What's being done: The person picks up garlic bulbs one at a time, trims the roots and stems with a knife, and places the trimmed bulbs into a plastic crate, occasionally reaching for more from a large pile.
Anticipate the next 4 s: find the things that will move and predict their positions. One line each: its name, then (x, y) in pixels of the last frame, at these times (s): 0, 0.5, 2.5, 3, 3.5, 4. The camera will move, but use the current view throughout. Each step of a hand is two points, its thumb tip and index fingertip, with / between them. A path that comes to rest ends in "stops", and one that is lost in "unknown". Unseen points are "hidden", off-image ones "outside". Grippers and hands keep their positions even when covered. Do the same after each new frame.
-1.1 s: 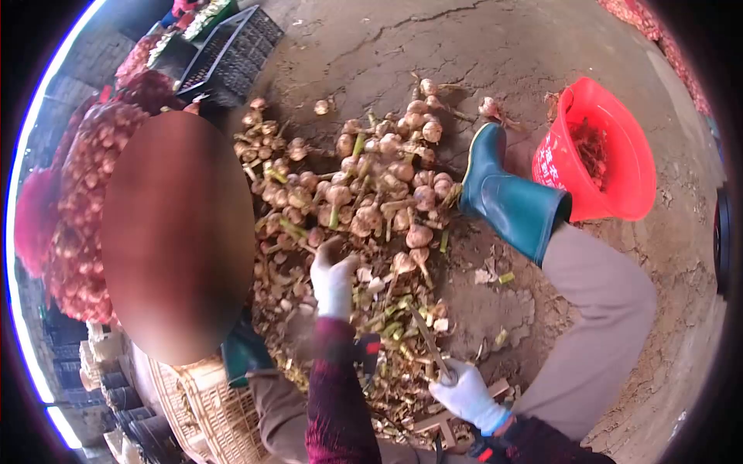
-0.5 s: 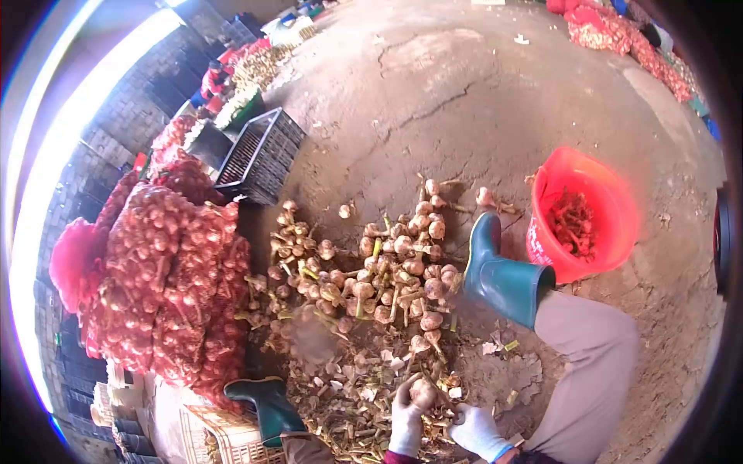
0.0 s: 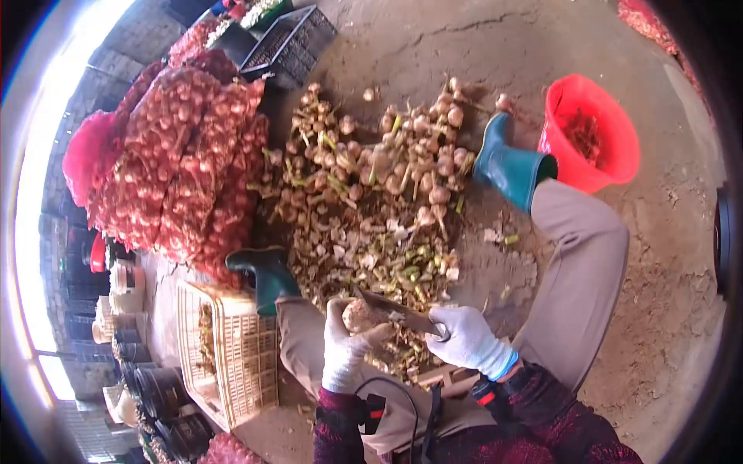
knife: (398, 313) (385, 346) hidden (434, 284) (392, 337) (415, 307)
garlic bulb: hidden hidden (352, 181) (372, 271) (362, 321) hidden
left hand: (386, 325)/(357, 303) (377, 329)/(357, 313) (363, 200)/(358, 186) (374, 275)/(372, 261) (374, 331)/(344, 309) (385, 319)/(368, 303)
right hand: (429, 337)/(435, 327) (426, 348)/(424, 334) (435, 289)/(438, 284) (445, 310)/(452, 305) (430, 344)/(425, 333) (441, 325)/(444, 317)

